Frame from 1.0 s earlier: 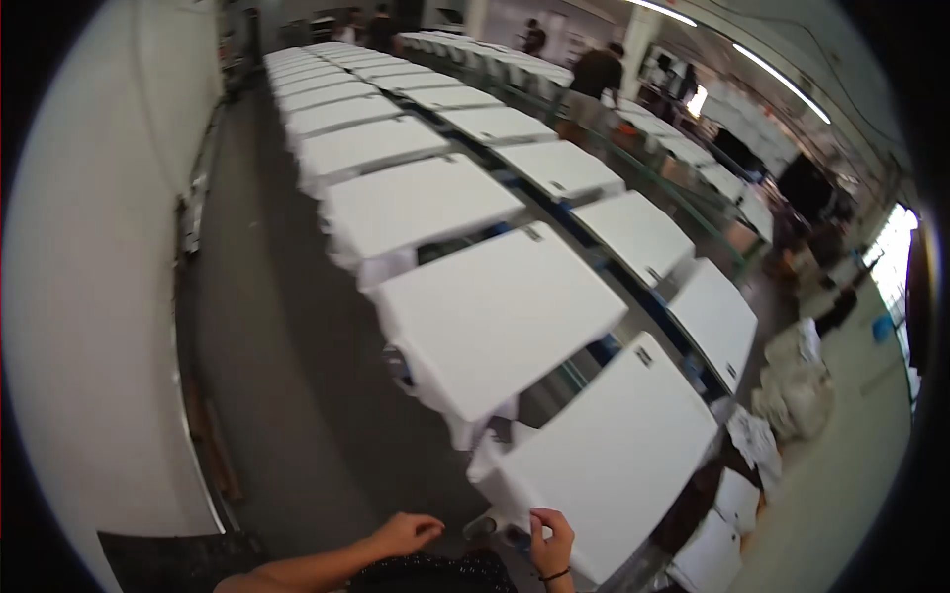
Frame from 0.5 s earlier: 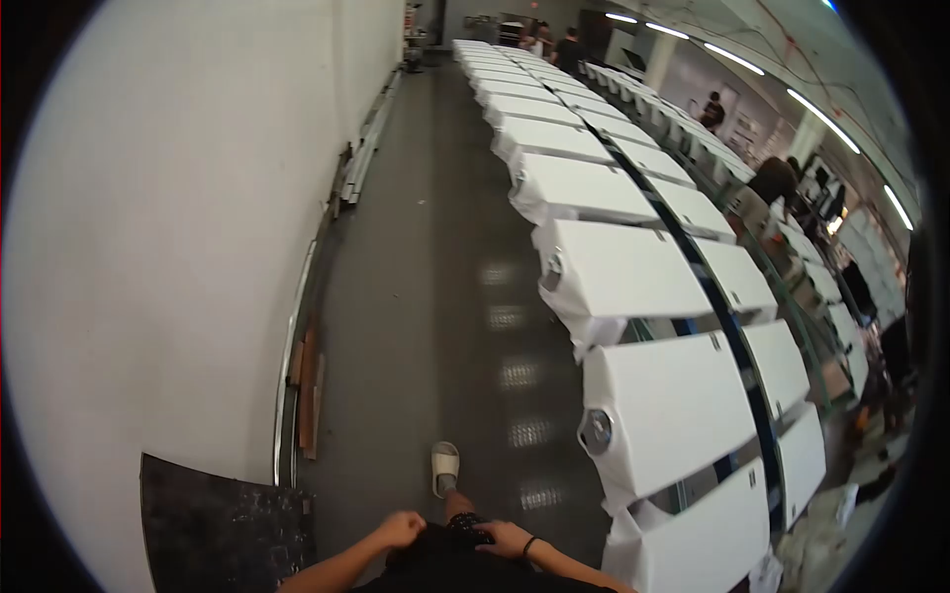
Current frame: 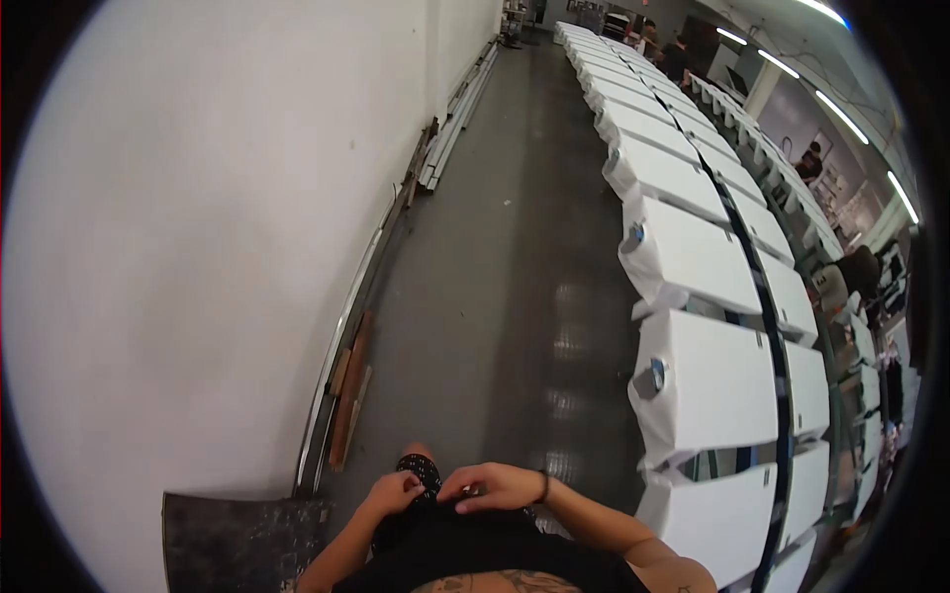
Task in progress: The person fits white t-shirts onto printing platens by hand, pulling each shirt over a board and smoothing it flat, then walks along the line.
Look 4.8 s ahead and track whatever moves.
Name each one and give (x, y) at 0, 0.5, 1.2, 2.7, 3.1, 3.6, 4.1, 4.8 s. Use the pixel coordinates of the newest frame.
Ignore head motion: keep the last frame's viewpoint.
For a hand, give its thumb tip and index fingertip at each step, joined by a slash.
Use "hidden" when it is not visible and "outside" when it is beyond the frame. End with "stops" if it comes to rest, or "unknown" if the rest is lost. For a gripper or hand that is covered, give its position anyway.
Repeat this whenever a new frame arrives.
left hand: (419, 483)/(416, 481) (388, 239)/(387, 239) (434, 174)/(434, 177) (472, 122)/(472, 126) (471, 122)/(469, 126) (450, 139)/(446, 148) (475, 97)/(473, 100) (507, 52)/(507, 56)
right hand: (464, 511)/(448, 504) (457, 185)/(449, 178) (496, 76)/(497, 76) (552, 49)/(550, 52) (554, 59)/(550, 62) (521, 151)/(520, 164) (529, 113)/(529, 116) (530, 90)/(530, 93)

